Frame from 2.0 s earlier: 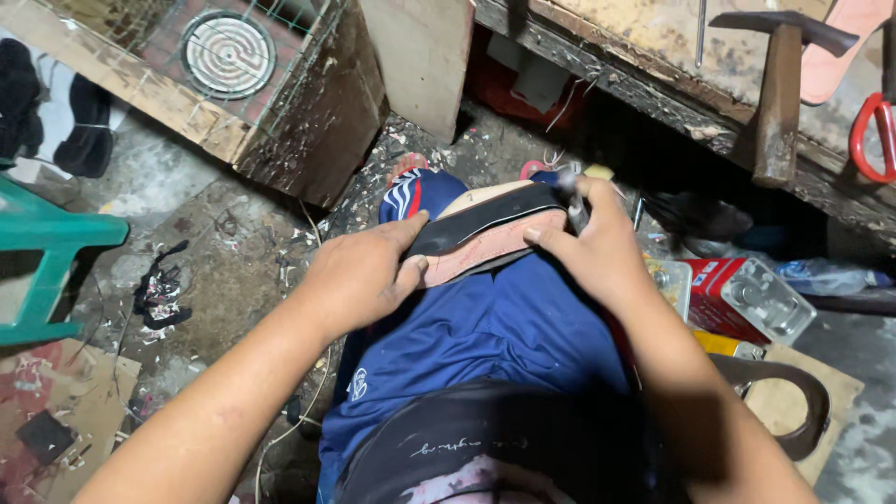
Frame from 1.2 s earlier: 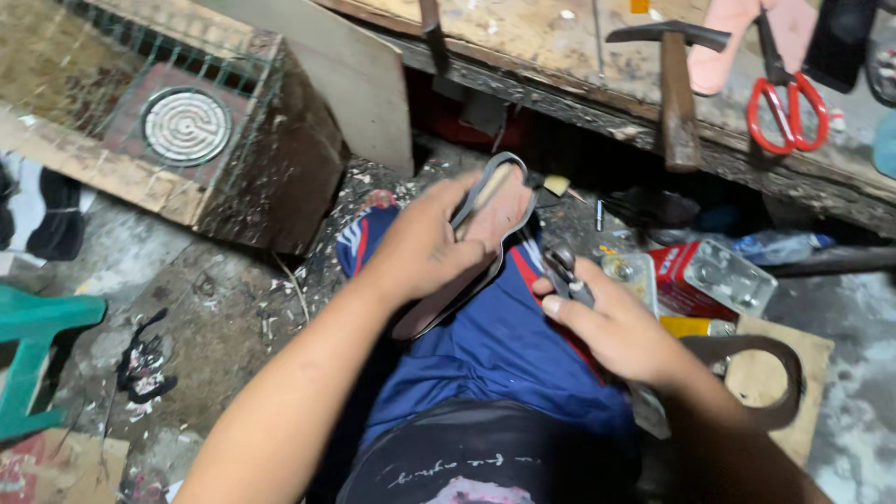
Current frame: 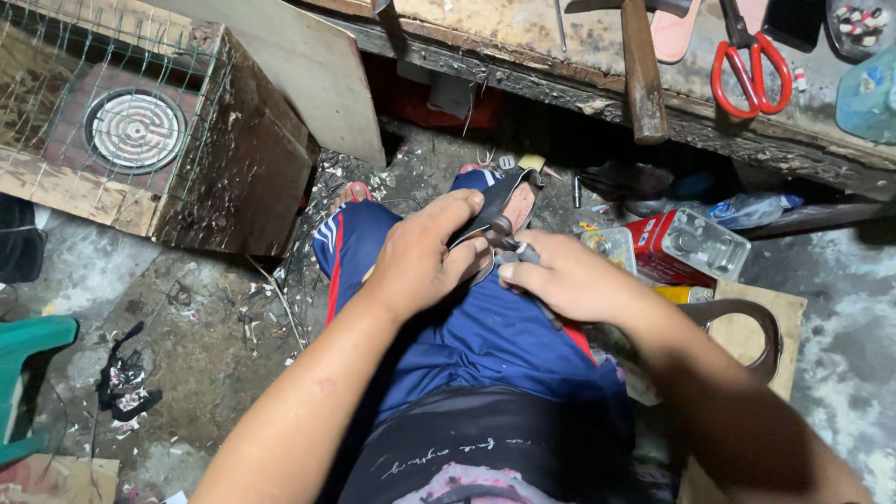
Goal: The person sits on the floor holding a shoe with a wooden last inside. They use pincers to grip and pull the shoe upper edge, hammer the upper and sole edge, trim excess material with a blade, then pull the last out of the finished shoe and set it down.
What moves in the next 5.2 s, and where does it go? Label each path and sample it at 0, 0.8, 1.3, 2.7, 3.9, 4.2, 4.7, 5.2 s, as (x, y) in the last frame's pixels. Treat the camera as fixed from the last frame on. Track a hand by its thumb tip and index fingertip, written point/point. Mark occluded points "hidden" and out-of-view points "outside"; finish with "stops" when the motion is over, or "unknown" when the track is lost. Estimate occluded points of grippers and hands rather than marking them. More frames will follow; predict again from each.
black shoe on wooden last with pink insole: (487, 221) (475, 240) (482, 226) (361, 238) (337, 241) (330, 209) (337, 263) (309, 242)
metal pincers with grey handles: (515, 248) (517, 262) (515, 252) (500, 274) (404, 255) (371, 232) (381, 291) (369, 278)
left hand: (481, 245)/(474, 202) (484, 258)/(478, 221) (479, 249)/(477, 200) (373, 240)/(348, 168) (341, 261)/(331, 192) (304, 218)/(305, 169) (310, 276)/(333, 228) (268, 235)/(292, 192)
right hand: (506, 268)/(514, 250) (518, 286)/(529, 257) (519, 274)/(539, 262) (494, 306)/(472, 284) (396, 278)/(417, 250) (374, 256)/(388, 227) (412, 333)/(410, 282) (391, 307)/(362, 271)

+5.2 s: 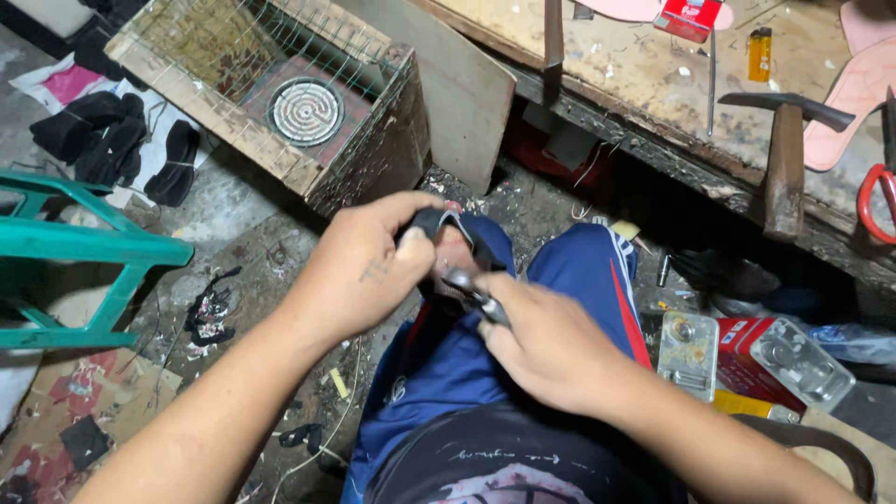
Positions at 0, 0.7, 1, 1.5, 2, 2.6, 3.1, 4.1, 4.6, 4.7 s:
black shoe on wooden last with pink insole: (451, 255) (505, 296) (501, 260) (538, 278) (515, 245) (515, 285) (513, 271) (498, 292) (498, 302) (495, 299)
metal pincers with grey handles: (479, 300) (554, 355) (541, 302) (573, 319) (530, 280) (536, 327) (530, 310) (520, 328) (503, 353) (499, 347)
left hand: (425, 240)/(449, 210) (487, 319)/(509, 273) (489, 273)/(500, 231) (528, 299)/(521, 243) (502, 262)/(502, 211) (507, 296)/(518, 259) (499, 286)/(507, 249) (489, 306)/(490, 272) (491, 308)/(494, 272) (482, 307)/(483, 278)
right hand: (492, 331)/(474, 292) (539, 376)/(529, 358) (524, 322)/(511, 304) (584, 357)/(586, 279) (526, 298)/(540, 258) (530, 364)/(534, 321) (515, 316)/(529, 289) (508, 342)/(521, 313) (508, 382)/(517, 355) (503, 381)/(507, 352)

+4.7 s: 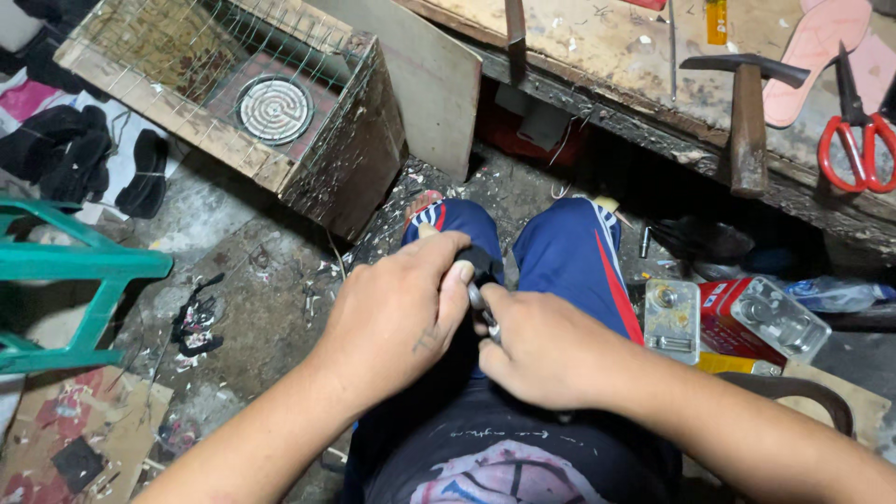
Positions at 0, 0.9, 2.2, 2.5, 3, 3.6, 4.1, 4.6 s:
black shoe on wooden last with pink insole: (476, 262) (466, 254) (454, 262) (465, 266) (467, 226) (484, 235) (483, 247) (466, 244)
metal pincers with grey handles: (486, 315) (480, 307) (462, 302) (491, 318) (492, 267) (493, 283) (474, 285) (463, 285)
left hand: (462, 270)/(462, 242) (451, 259)/(459, 224) (434, 264)/(442, 245) (447, 280)/(450, 248) (449, 227)/(451, 209) (459, 238)/(475, 216) (464, 247)/(466, 229) (453, 252)/(446, 230)
right hand: (492, 348)/(495, 319) (474, 327)/(490, 297) (464, 342)/(470, 317) (486, 341)/(471, 324) (479, 288)/(489, 267) (483, 304)/(477, 286) (475, 312)/(486, 291) (465, 307)/(474, 288)

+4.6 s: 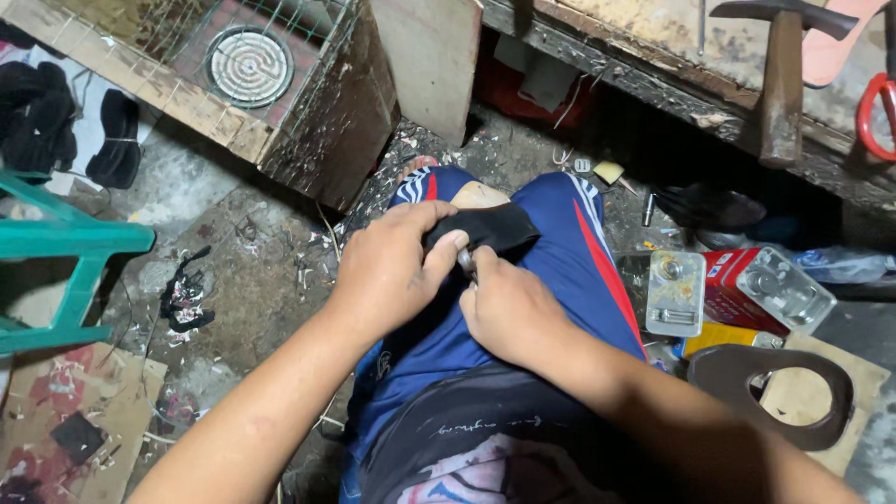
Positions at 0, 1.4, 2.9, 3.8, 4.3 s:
black shoe on wooden last with pink insole: (473, 228) (465, 225) (468, 225) (467, 224) (520, 220)
metal pincers with grey handles: (468, 269) (485, 292) (469, 271) (575, 359) (575, 359)
hammer with wooden handle: (783, 76) (783, 76) (783, 76) (783, 76) (857, 39)
left hand: (459, 238)/(451, 211) (441, 235)/(426, 214) (434, 219)/(412, 205) (449, 231)/(408, 210) (540, 160)/(532, 140)
right hand: (470, 293)/(479, 272) (469, 300)/(446, 270) (459, 295)/(480, 265) (621, 319)/(625, 275) (790, 119)/(795, 104)

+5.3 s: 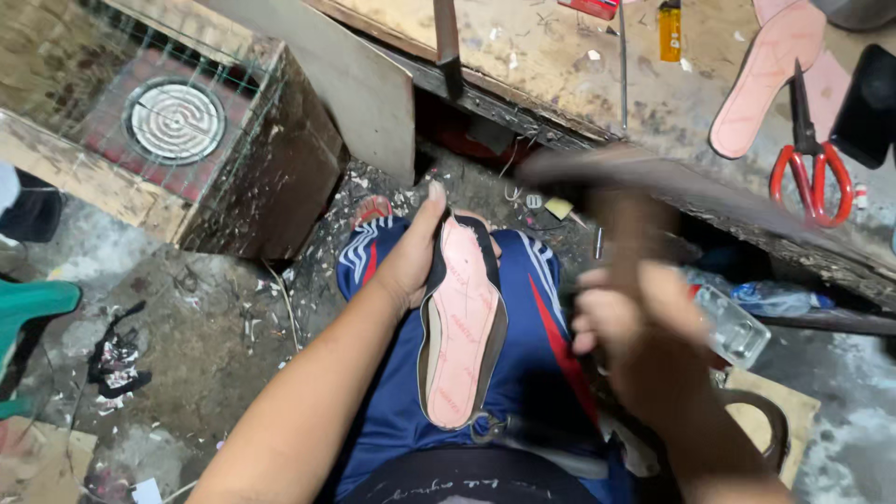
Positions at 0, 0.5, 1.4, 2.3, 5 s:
black shoe on wooden last with pink insole: (459, 319) (455, 331) (473, 391) (497, 370) (107, 119)
hammer with wooden handle: (626, 238) (538, 289) (698, 148) stops
left hand: (437, 186)/(487, 237) (447, 204)/(477, 230) (451, 321)/(446, 312) (461, 339)/(470, 348) (123, 142)/(89, 128)
right hand: (579, 310)/(572, 295) (529, 334)/(539, 338) (506, 344)/(519, 302) (574, 312)/(565, 292) unknown

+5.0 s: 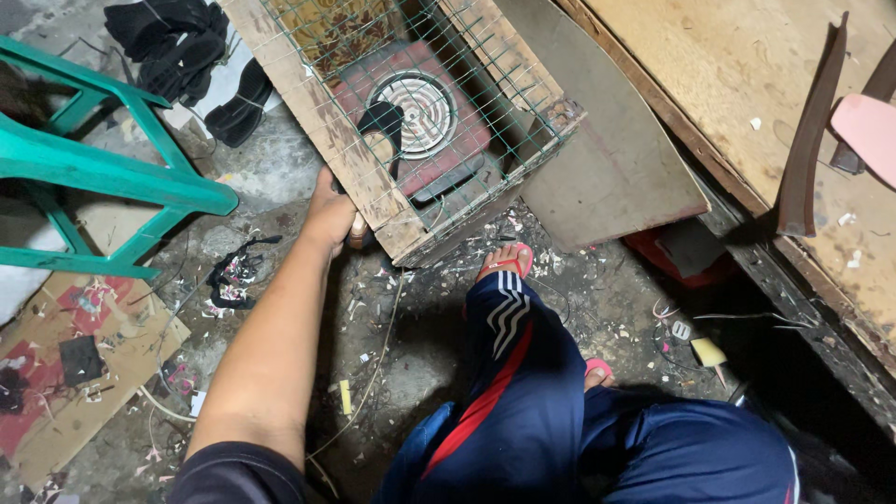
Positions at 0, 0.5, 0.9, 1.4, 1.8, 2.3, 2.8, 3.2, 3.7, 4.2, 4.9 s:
black shoe on wooden last with pink insole: (375, 147) (375, 147) (322, 211) outside outside outside outside outside outside outside outside
left hand: (380, 177)/(353, 145) (380, 177)/(353, 148) (321, 208)/(301, 194) (354, 502)/(425, 470) outside outside outside outside outside outside outside

